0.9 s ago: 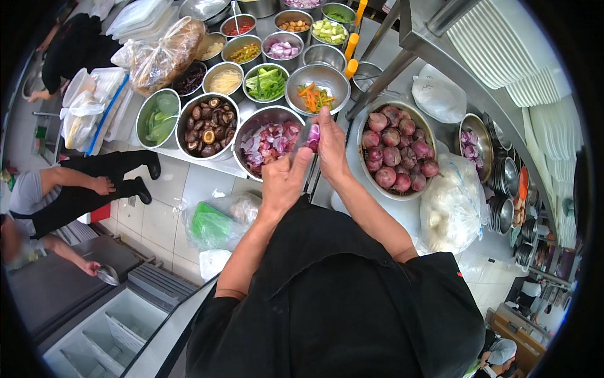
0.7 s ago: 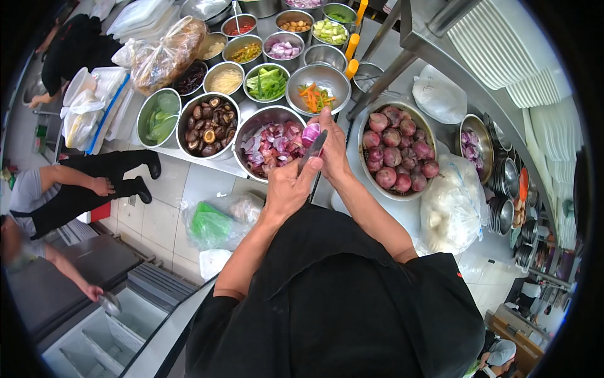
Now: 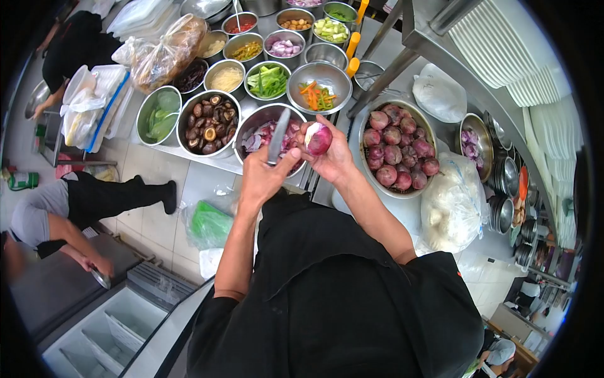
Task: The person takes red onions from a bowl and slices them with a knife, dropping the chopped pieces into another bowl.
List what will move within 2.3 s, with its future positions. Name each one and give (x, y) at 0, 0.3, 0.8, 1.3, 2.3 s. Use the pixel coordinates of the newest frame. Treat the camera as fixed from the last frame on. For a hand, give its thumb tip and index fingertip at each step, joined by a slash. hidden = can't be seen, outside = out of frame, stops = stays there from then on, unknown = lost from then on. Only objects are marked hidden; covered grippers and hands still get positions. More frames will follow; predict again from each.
small steel knife: (278, 138) (296, 145) (300, 148) (305, 144) (274, 129)
left hand: (297, 153)/(284, 159) (316, 158)/(301, 159) (317, 162)/(301, 166) (313, 152)/(300, 167) (280, 137)/(264, 155)
right hand: (321, 115)/(306, 130) (315, 118)/(301, 123) (317, 120)/(299, 134) (322, 120)/(302, 132) (343, 108)/(315, 126)

